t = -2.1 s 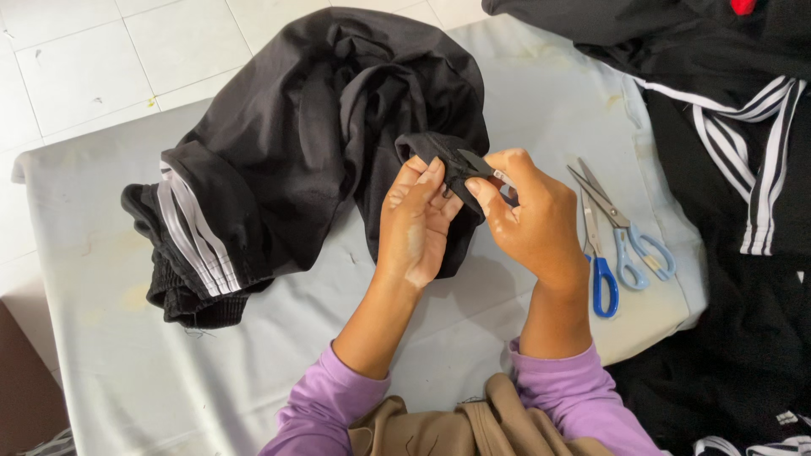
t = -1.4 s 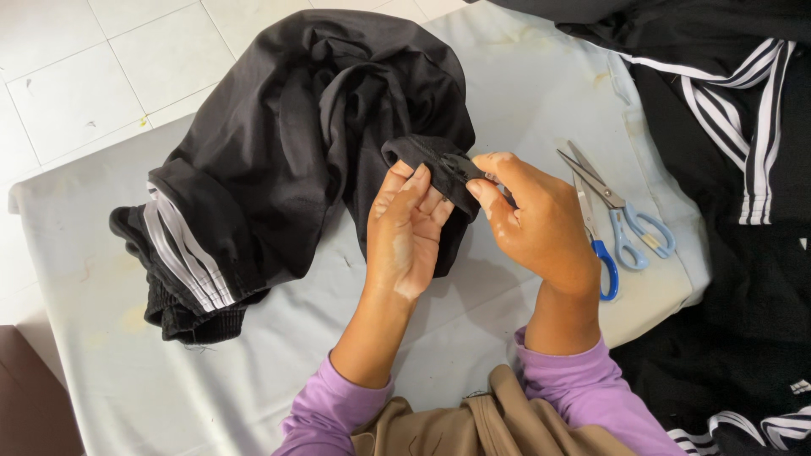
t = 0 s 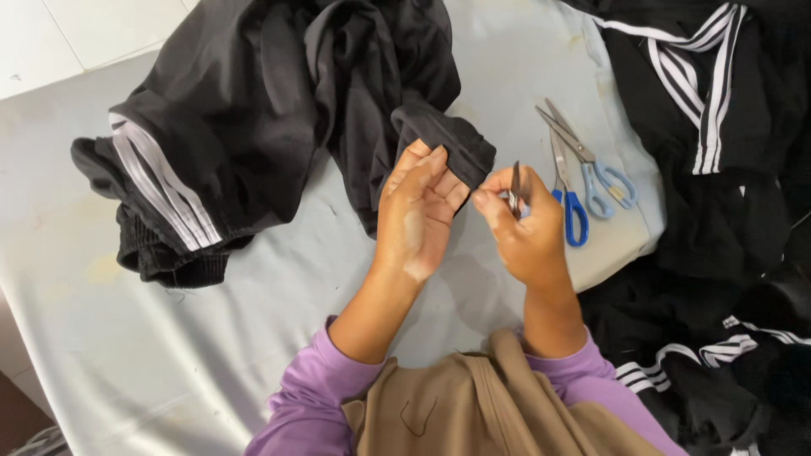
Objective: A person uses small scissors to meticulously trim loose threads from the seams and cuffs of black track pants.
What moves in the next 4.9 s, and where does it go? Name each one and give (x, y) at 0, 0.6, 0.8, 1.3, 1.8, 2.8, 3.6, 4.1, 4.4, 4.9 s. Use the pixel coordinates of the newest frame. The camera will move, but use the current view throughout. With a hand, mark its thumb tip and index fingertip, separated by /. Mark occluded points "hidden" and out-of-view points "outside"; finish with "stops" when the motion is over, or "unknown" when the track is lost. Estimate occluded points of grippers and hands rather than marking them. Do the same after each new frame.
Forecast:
black track pants with white stripes: (279, 120) (289, 135) (288, 140) (288, 144) (291, 136) (289, 142) (297, 141) (304, 149) stops
small thread snips: (516, 193) (543, 233) (522, 236) (531, 263) (541, 222) (566, 245) (573, 269) (556, 266) stops
left hand: (439, 165)/(446, 146) (450, 175)/(460, 170) (448, 184)/(450, 189) (450, 170)/(455, 173) (453, 177)/(467, 180) (490, 206)/(497, 191) (482, 215)/(490, 204) (503, 224)/(509, 218) (502, 227)/(508, 219) (502, 233)/(508, 219)
right hand: (479, 188)/(487, 191) (495, 224)/(521, 192) (488, 228)/(501, 219) (507, 261)/(510, 253) (513, 224)/(514, 219) (518, 233)/(511, 244) (572, 282)/(562, 246) (543, 263)/(561, 238) stops

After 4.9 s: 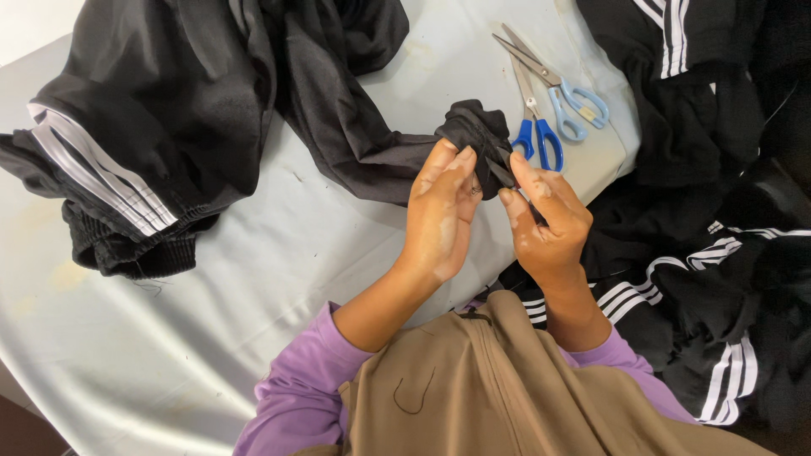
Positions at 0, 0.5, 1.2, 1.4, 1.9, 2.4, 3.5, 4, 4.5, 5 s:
small thread snips: (517, 186) (521, 181) (523, 198) (534, 197) (556, 155) (547, 183) (537, 184) (532, 205) (533, 205) (514, 299)
left hand: (465, 168)/(469, 152) (478, 166)/(486, 147) (477, 173)/(485, 151) (471, 161)/(479, 140) (474, 167)/(484, 149) (464, 160)/(474, 142) (481, 164)/(487, 164) (471, 163)/(484, 156) (470, 162)/(482, 148) (401, 124)/(417, 102)
right hand: (506, 184)/(518, 155) (510, 181)/(523, 150) (490, 181)/(510, 158) (504, 180)/(510, 184) (519, 150)/(529, 135) (534, 182)/(531, 181) (518, 180)/(523, 188) (493, 192)/(490, 198) (497, 204)/(493, 202) (485, 321)/(463, 246)

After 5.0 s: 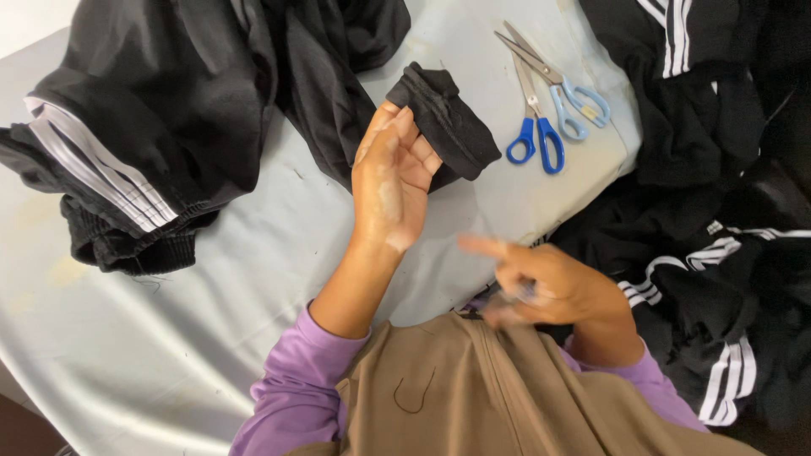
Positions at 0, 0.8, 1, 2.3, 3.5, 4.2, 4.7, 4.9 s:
black track pants with white stripes: (236, 108) (253, 115) (245, 115) (239, 112) (225, 96) (227, 89) (258, 89) (268, 83)
small thread snips: (520, 294) (542, 193) (545, 191) (494, 128) stops
dark blue-handled scissors: (532, 109) (532, 109) (532, 109) (532, 109) (532, 109) (532, 109) (548, 100) (543, 105)
left hand: (405, 115)/(422, 93) (418, 114)/(429, 99) (419, 114)/(430, 101) (446, 129)/(456, 112) (436, 123)/(440, 103) (345, 86)/(373, 52) (386, 123)/(380, 117) (407, 125)/(389, 75)
right hand: (490, 316)/(467, 240) (566, 201)/(523, 154) (524, 241)/(528, 150) (496, 159)/(498, 140) (486, 94)/(454, 83) (473, 93)/(469, 82) (542, 122)/(556, 118) (541, 146)/(564, 130)

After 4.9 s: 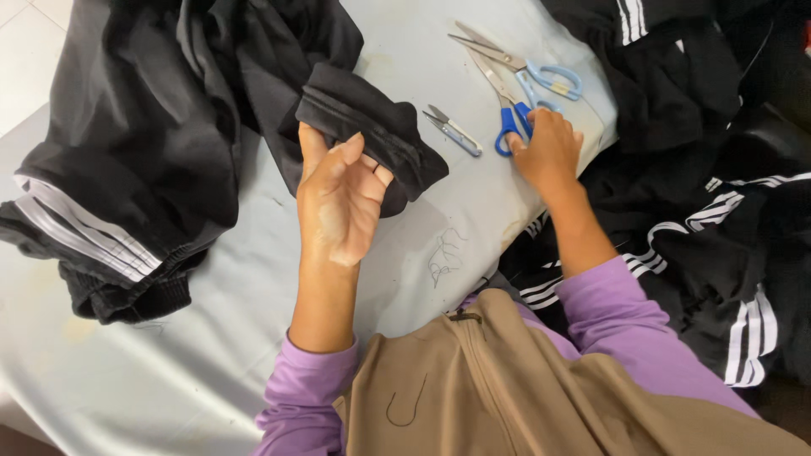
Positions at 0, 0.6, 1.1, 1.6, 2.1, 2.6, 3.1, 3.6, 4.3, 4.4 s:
black track pants with white stripes: (215, 133) (199, 135) (190, 140) (192, 135) (204, 135) (207, 134) stops
dark blue-handled scissors: (506, 99) (554, 138) (460, 193) (459, 185) (458, 186) (451, 187) (451, 186) (455, 190) (475, 189) (477, 192)
left hand: (357, 147)/(331, 103) (344, 146)/(345, 125) (334, 134)/(322, 98) (341, 149)/(328, 115) (349, 144)/(332, 106) (364, 163)/(350, 135) (389, 165)/(373, 134) (384, 157)/(366, 121) (396, 157)/(395, 127) (396, 157)/(396, 128)
right hand: (512, 139)/(531, 120) (533, 203)/(518, 191) (454, 239)/(483, 220) (448, 227)/(482, 206) (452, 221)/(487, 211) (455, 218)/(477, 214) (439, 236)/(472, 207) (451, 232)/(481, 226) (463, 226)/(494, 213) (470, 228)/(500, 217)

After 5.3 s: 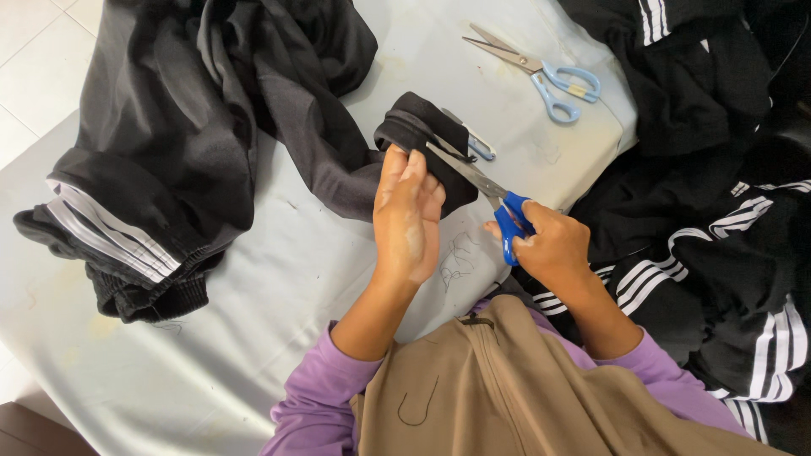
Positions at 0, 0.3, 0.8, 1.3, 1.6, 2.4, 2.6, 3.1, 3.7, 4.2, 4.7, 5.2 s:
dark blue-handled scissors: (493, 193) (494, 189) (499, 188) (498, 187) (498, 183) (499, 185) (503, 186) (511, 182) (506, 183) (506, 182) (507, 180) (475, 175)
left hand: (436, 174)/(419, 132) (450, 173)/(428, 124) (425, 169)/(410, 131) (437, 173)/(415, 125) (453, 176)/(429, 124) (447, 175)/(428, 133) (455, 172)/(429, 124) (462, 175)/(442, 135) (450, 170)/(436, 138) (458, 174)/(442, 141) (449, 178)/(438, 148) (456, 179)/(450, 151)
right hand: (515, 225)/(518, 208) (510, 221)/(508, 212) (523, 223)/(526, 216) (528, 223)/(527, 209) (527, 223)/(517, 203) (531, 224)/(529, 204) (530, 226)/(526, 204) (544, 221)/(543, 205) (534, 222)/(533, 208) (534, 220)/(537, 205) (535, 210)/(544, 213) (479, 201)/(494, 199)

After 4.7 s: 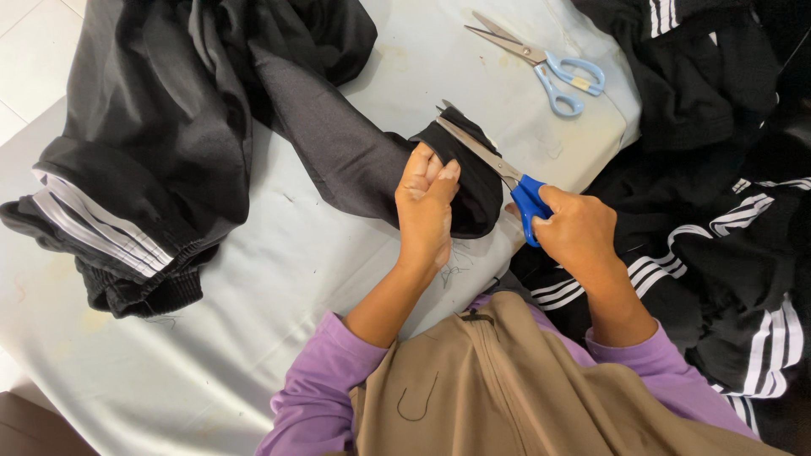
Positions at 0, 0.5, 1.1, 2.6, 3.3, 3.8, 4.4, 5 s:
black track pants with white stripes: (226, 133) (226, 135) (225, 133) (191, 130) (196, 131) (178, 133) (197, 143) (227, 138)
dark blue-handled scissors: (509, 175) (477, 170) (496, 181) (483, 48) (455, 147) (454, 142) (459, 156) (487, 183)
left hand: (451, 173)/(439, 141) (458, 174)/(452, 145) (401, 138)/(402, 114) (403, 153)/(410, 170) (378, 137)/(383, 126) (380, 130)/(371, 175) (394, 139)/(391, 167) (437, 167)/(439, 181)
right hand: (536, 206)/(546, 209) (480, 197)/(496, 194) (485, 222)/(503, 207) (422, 122)/(427, 125) (451, 188)/(479, 173) (453, 175)/(480, 173) (457, 196)/(491, 196) (479, 219)/(516, 227)

